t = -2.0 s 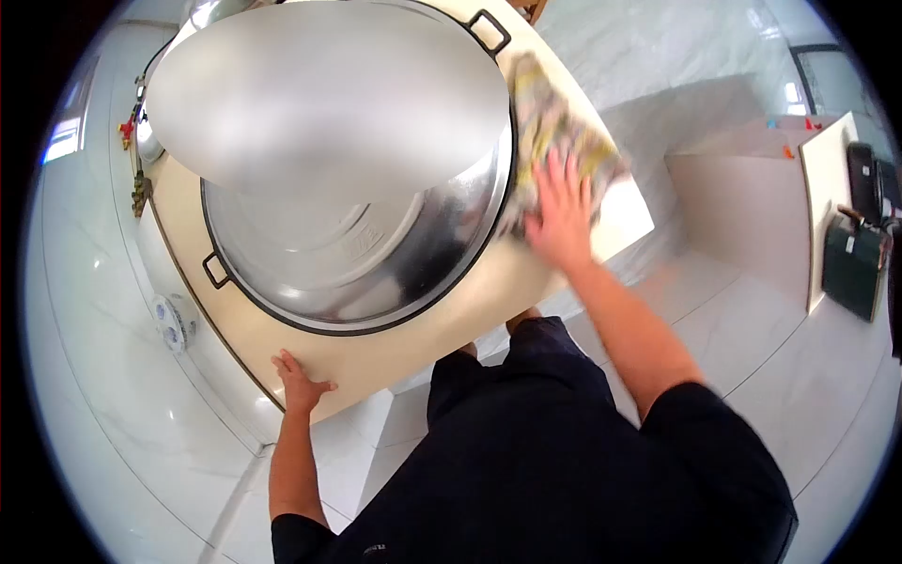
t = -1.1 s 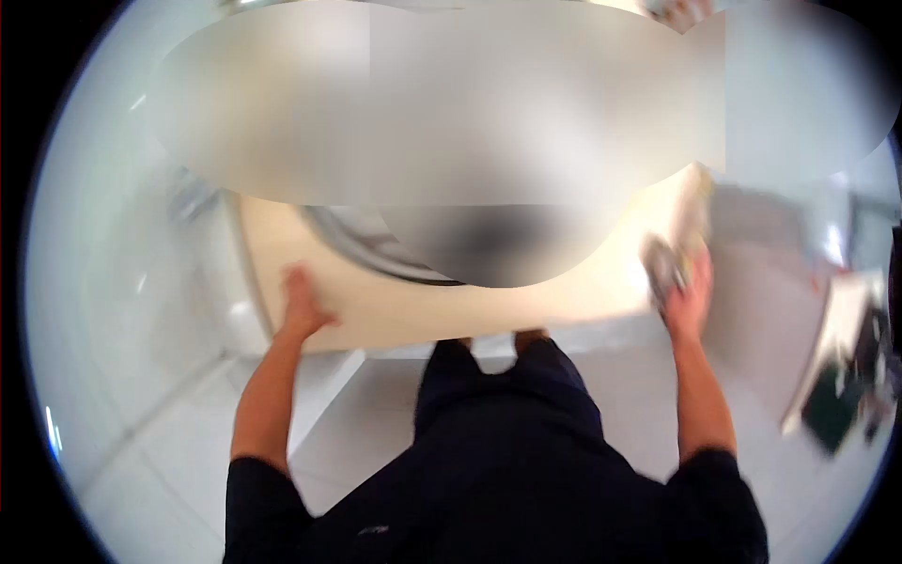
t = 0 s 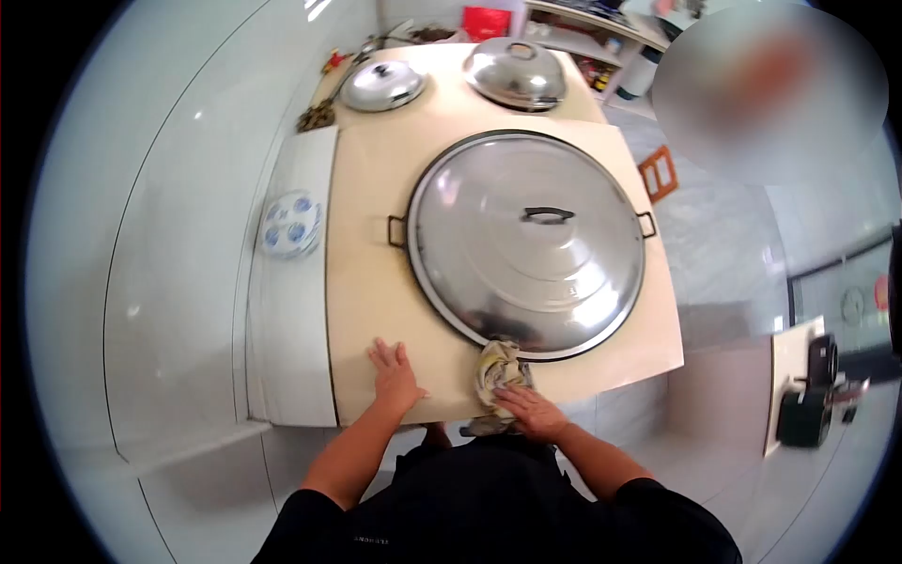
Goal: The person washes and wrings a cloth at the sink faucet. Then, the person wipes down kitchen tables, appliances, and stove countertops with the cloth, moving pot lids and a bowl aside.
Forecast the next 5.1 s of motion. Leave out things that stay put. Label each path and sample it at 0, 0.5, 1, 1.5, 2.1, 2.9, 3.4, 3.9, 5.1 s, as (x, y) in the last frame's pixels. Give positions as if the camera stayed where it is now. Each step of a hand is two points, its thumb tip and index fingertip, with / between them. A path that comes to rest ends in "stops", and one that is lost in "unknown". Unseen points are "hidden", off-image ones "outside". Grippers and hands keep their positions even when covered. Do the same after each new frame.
gray and yellow striped cloth: (500, 384) (584, 372) (419, 396) (274, 394) (273, 323) (278, 306) stops
blue and white porcelain lid: (287, 223) (287, 223) (287, 223) (287, 223) (287, 223) (287, 223) (285, 228) (289, 209) (346, 182)
left hand: (426, 396)/(397, 344) (434, 416)/(422, 397) (378, 446)/(360, 435) (301, 416)/(279, 402) (292, 312)/(268, 303) (296, 296)/(272, 283) (299, 295)/(280, 274) stops
right hand: (516, 424)/(499, 399) (586, 405)/(583, 383) (432, 402)/(413, 380) (312, 426)/(289, 410) (291, 350)/(273, 327) (286, 339)/(269, 309) (279, 227)/(286, 208) (282, 201)/(298, 188) (338, 177)/(357, 170)

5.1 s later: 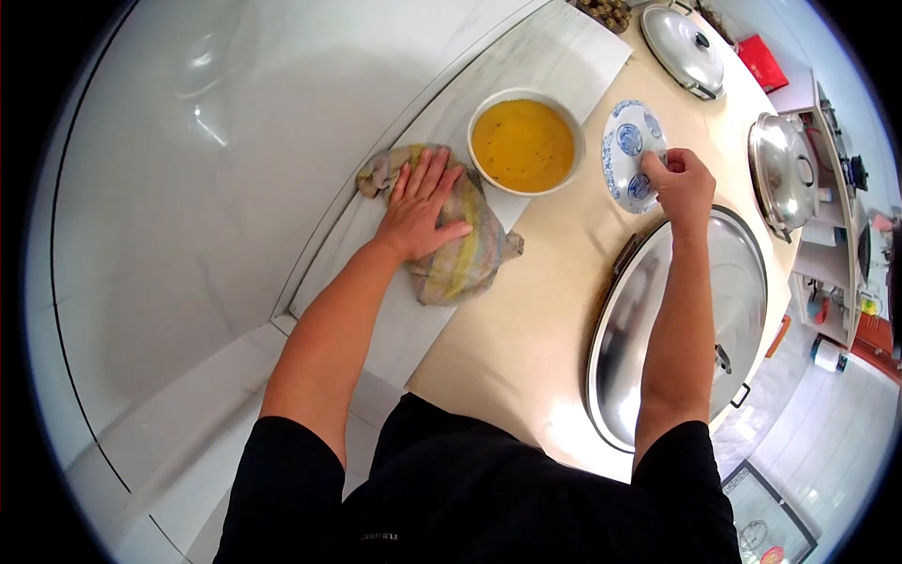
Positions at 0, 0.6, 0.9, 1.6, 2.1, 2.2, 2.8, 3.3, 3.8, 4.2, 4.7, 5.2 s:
gray and yellow striped cloth: (445, 226) (445, 226) (445, 226) (445, 226) (445, 226) (445, 226) (445, 226) (445, 226) (445, 226) (427, 217) (437, 260) (499, 146)
blue and white porcelain lid: (636, 155) (625, 161) (595, 153) (521, 140) (526, 136) (527, 138) (513, 174) (368, 311) (329, 311) (320, 300) stops
porcelain bowl of yellow oil: (526, 142) (526, 142) (526, 142) (526, 142) (526, 141) (526, 142) (512, 179) (372, 312) (334, 313) (326, 302) stops
right hand: (647, 154)/(662, 161) (633, 160)/(655, 165) (602, 154)/(627, 150) (518, 142)/(550, 126) (562, 116)/(592, 110) (566, 119)/(577, 120) (547, 174)/(547, 153) (382, 311)/(386, 260) (335, 313)/(347, 261) (421, 245)/(438, 203) (449, 319)/(463, 269) (507, 187)/(525, 139)

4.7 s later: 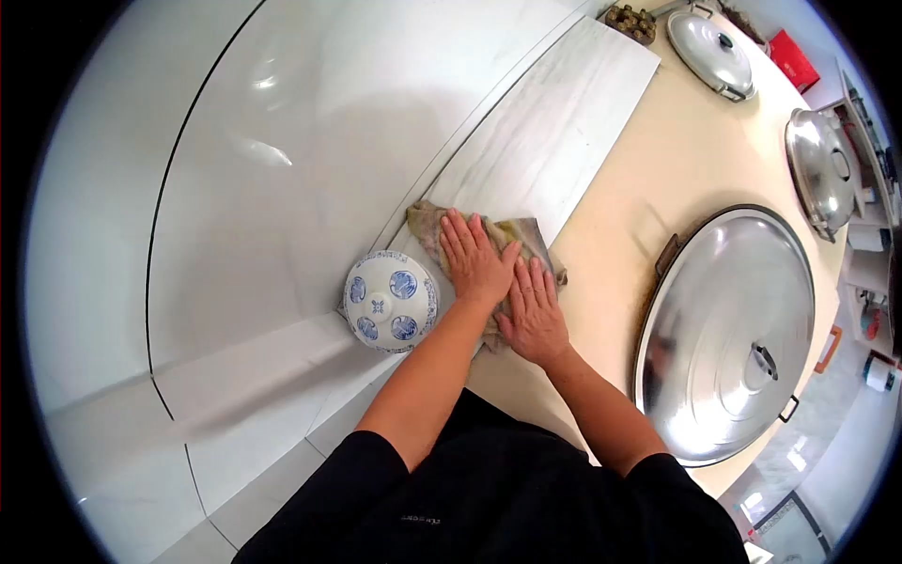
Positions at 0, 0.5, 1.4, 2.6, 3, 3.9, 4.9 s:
gray and yellow striped cloth: (490, 261) (543, 158) (541, 178) (585, 108) (589, 204) (624, 134) (615, 156)
left hand: (514, 240)/(469, 212) (567, 129)/(534, 101) (560, 162)/(511, 129) (612, 77)/(600, 49) (611, 203)/(616, 169) (641, 116)/(647, 97) (629, 130)/(642, 110)
right hand: (501, 315)/(514, 268) (552, 195)/(565, 150) (542, 200)/(569, 161) (572, 105)/(601, 78) (558, 235)/(592, 204) (602, 138)/(634, 117) (588, 152)/(625, 136)

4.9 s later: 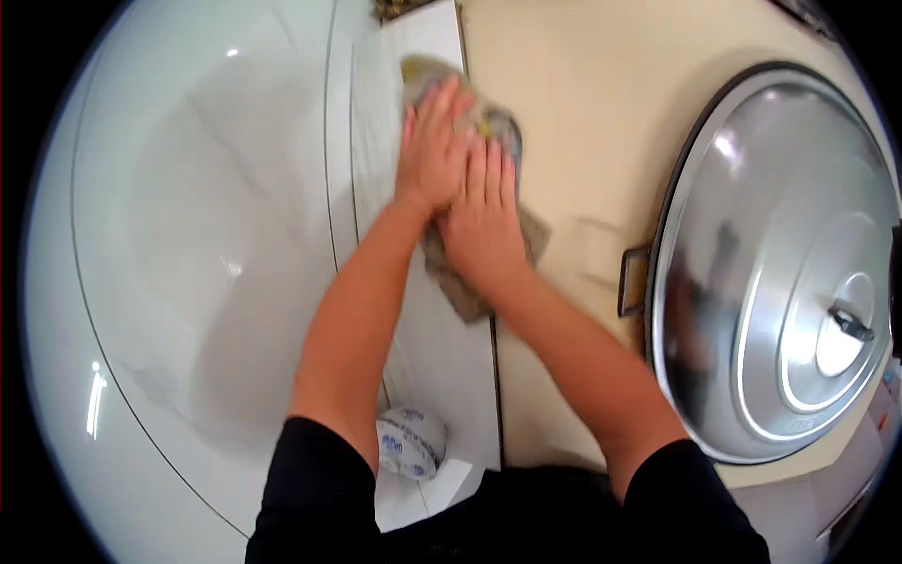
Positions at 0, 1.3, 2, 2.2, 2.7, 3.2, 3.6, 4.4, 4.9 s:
gray and yellow striped cloth: (472, 186) (470, 305) (398, 118) (417, 149) (425, 155) (450, 214) (429, 189) (398, 369) (489, 465)
left hand: (468, 132)/(465, 89) (467, 294)/(418, 266) (378, 71)/(369, 47) (381, 87)/(375, 65) (424, 65)/(419, 33) (453, 177)/(436, 144) (476, 434)/(450, 398) (458, 518)/(452, 498) (499, 540)/(492, 528)
right hand: (439, 211)/(459, 153) (492, 372)/(485, 316) (369, 156)/(377, 84) (380, 172)/(380, 104) (384, 146)/(407, 87) (459, 259)/(458, 209) (407, 188)/(435, 118) (407, 396)/(380, 384) (500, 487)/(468, 479)

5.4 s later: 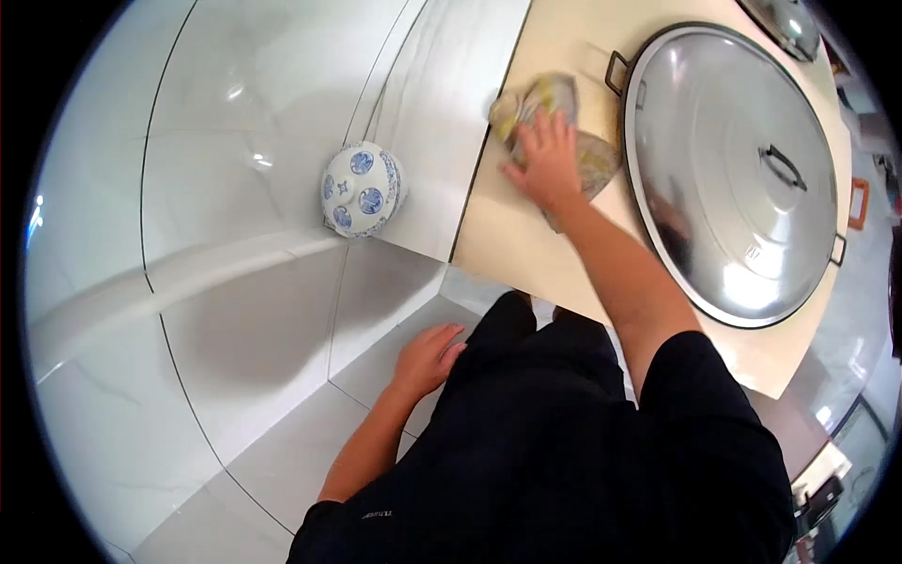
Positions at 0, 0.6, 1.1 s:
gray and yellow striped cloth: (554, 141) (566, 100) (515, 195)
left hand: (460, 346)/(459, 328) (436, 330)/(437, 309) (448, 339)/(451, 319)
right hand: (508, 173)/(516, 137) (535, 103)/(569, 74) (496, 202)/(493, 176)

